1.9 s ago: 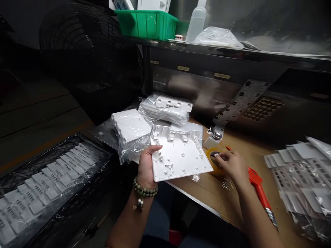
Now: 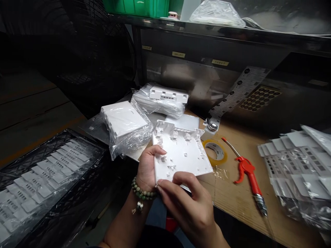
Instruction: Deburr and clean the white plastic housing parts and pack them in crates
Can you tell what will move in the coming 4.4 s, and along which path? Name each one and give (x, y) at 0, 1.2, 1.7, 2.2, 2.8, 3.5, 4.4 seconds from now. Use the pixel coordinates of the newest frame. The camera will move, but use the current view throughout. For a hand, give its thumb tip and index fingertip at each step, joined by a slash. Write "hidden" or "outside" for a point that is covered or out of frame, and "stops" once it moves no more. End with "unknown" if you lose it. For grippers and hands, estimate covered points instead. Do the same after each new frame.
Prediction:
white plastic housing: (180, 153) (164, 164) (170, 174) (174, 177) (176, 188) (204, 163) (175, 150)
small white deburring tool: (178, 186) (243, 168) (235, 155) (236, 155) (233, 159) (230, 172) (216, 150)
left hand: (164, 151)/(176, 136) (134, 157)/(132, 147) (144, 174)/(136, 173) (148, 175)/(154, 156) (185, 196)/(186, 151) (210, 187)/(208, 162) (159, 145)/(163, 134)
right hand: (169, 190)/(163, 183) (247, 169)/(247, 163) (238, 154)/(236, 149) (243, 158)/(244, 152) (195, 166)/(195, 157) (237, 176)/(256, 178) (218, 149)/(217, 150)

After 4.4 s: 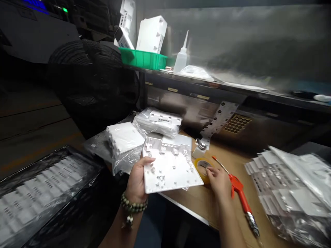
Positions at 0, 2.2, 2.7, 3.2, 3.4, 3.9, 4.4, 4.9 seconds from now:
white plastic housing: (170, 165) (107, 213) (132, 214) (161, 216) (185, 209) (243, 227) (240, 222) (234, 220)
red air blow gun: (238, 187) outside (213, 215) (238, 191) (217, 163) stops
clear plastic bag: (178, 141) (178, 141) (178, 141) (178, 141) (178, 141) (183, 157) (181, 153) (184, 155)
left hand: (157, 161)/(160, 152) (87, 219)/(98, 207) unknown
right hand: (207, 168)/(207, 169) outside unknown

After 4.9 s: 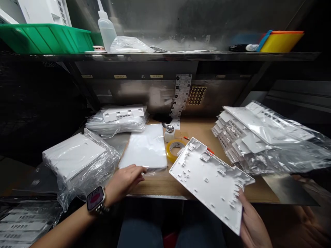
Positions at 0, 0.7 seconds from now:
white plastic housing: (211, 181) (141, 229)
clear plastic bag: (145, 148) (158, 184)
left hand: (143, 176)/(145, 174) (171, 193)/(160, 186)
right hand: (235, 189)/(227, 184) (179, 206)/(169, 201)

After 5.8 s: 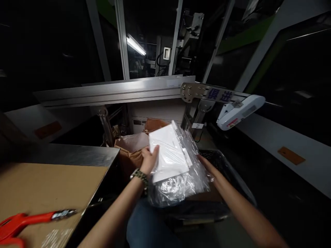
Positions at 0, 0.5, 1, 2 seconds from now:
stack of bagged white housings: hidden (191, 174) (183, 175) (183, 173)

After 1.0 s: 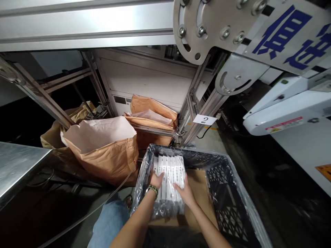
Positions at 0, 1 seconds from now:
right hand: (174, 183)/(183, 172) (181, 205)/(171, 183)

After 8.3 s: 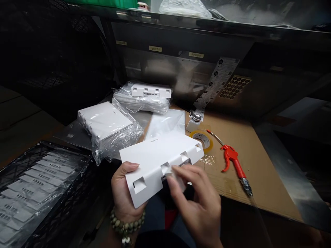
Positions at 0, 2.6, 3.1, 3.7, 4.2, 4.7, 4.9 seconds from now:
small white deburring tool: hidden (228, 156) (216, 161) (214, 159) (229, 167) (230, 168) (235, 179)
white plastic housing: (160, 162) (152, 156) (165, 165) (170, 167) (175, 165) (183, 167) (180, 162)
left hand: (139, 163)/(141, 144) (107, 155)/(122, 142) (105, 163)/(135, 152) (136, 164)/(147, 151) (156, 168)/(160, 172) (117, 161)/(140, 139) (135, 144)/(148, 136)
right hand: (173, 179)/(173, 170) (227, 160)/(228, 156) (219, 162)/(216, 159) (217, 162)/(211, 158) (237, 164)/(228, 159) (233, 167)/(226, 163) (241, 180)/(233, 171)

